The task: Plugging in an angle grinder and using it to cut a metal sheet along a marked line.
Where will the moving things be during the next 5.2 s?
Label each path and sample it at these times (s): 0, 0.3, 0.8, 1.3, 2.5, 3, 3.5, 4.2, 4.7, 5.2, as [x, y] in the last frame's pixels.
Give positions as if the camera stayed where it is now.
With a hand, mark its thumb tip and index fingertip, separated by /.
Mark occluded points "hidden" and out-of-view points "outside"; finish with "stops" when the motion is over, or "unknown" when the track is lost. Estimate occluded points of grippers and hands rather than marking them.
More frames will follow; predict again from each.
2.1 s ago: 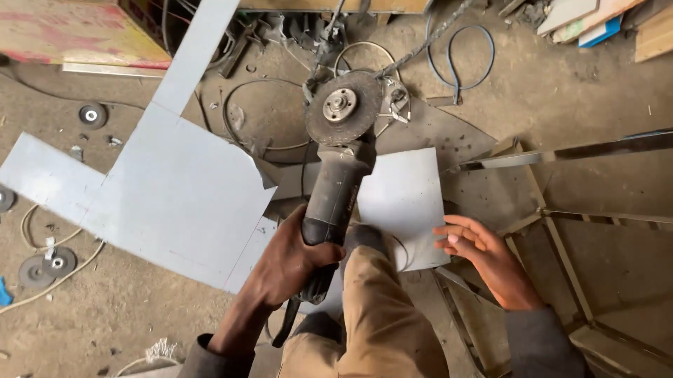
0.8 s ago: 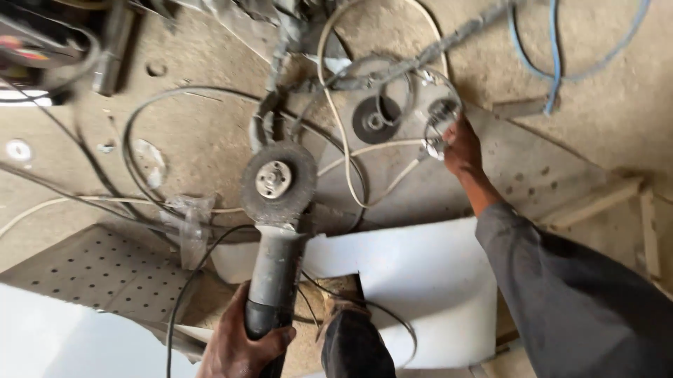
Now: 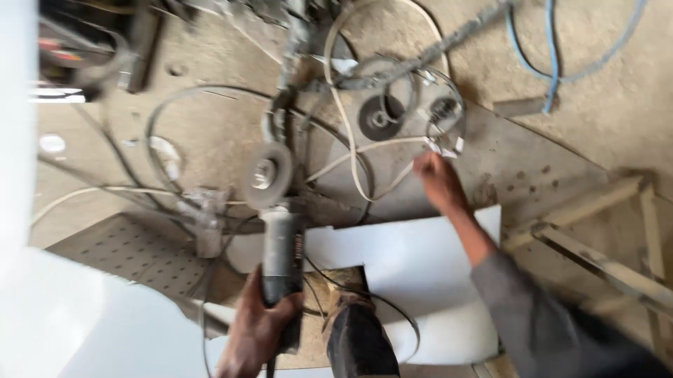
grey and black corded angle grinder: [282, 247] [319, 290] outside hidden outside outside outside outside outside outside
left hand: [307, 301]/[295, 280] outside/[322, 332] outside unknown
right hand: [416, 186]/[417, 177] [326, 293]/[315, 271] outside unknown

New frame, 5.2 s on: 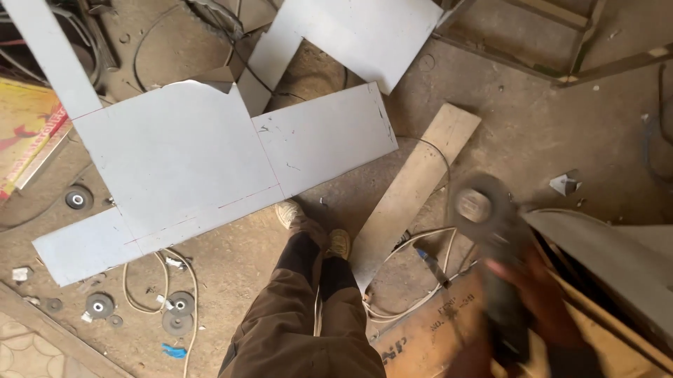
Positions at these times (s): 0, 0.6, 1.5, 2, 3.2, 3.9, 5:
grey and black corded angle grinder: [503, 262] [377, 216] [283, 195] [277, 200] [293, 222] stops
left hand: [499, 369]/[440, 299] [393, 295]/[363, 254] [304, 265]/[277, 234] [211, 204]/[205, 184] [215, 203]/[195, 155] stops
right hand: [492, 267]/[502, 234] [366, 224]/[371, 204] [265, 204]/[279, 176] [261, 204]/[279, 175] [281, 227]/[292, 201] [281, 230]/[298, 203] [277, 227]/[306, 199]

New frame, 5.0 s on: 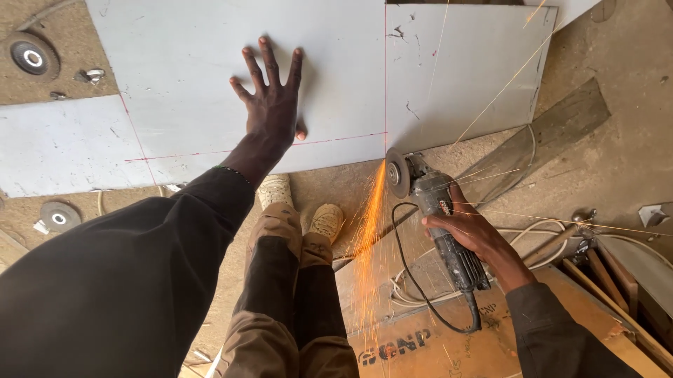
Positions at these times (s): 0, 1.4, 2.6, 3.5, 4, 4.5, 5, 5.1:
grey and black corded angle grinder: [437, 212] [437, 206] [440, 198] [444, 182] [445, 185] [445, 181] [445, 171] [445, 170]
right hand: [423, 220]/[454, 179] [424, 211]/[443, 170] [424, 206]/[433, 170] [428, 190]/[445, 151] [427, 193]/[438, 148] [428, 192]/[440, 149] [429, 183]/[437, 143] [429, 179]/[439, 139]

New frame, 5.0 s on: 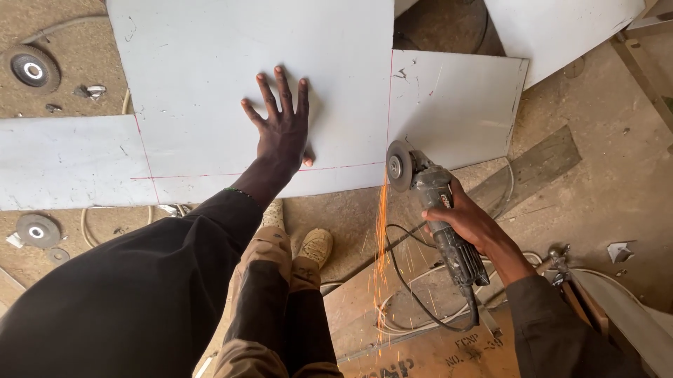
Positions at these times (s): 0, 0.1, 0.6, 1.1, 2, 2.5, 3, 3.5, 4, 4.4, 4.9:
grey and black corded angle grinder: [440, 206] [440, 205] [443, 208] [441, 206] [441, 189] [444, 177] [437, 206] [442, 193] [441, 192] [445, 177] [443, 165]
left hand: [309, 166]/[304, 80] [308, 166]/[305, 81] [298, 151]/[307, 79] [301, 153]/[295, 69] [301, 154]/[288, 67] stops
right hand: [425, 216]/[432, 179] [425, 213]/[434, 176] [426, 217]/[432, 188] [426, 219]/[431, 184] [427, 198]/[431, 170] [428, 185]/[435, 152] [423, 214]/[428, 185] [427, 203]/[431, 175] [426, 202]/[434, 166] [430, 185]/[435, 151] [428, 175]/[433, 141]

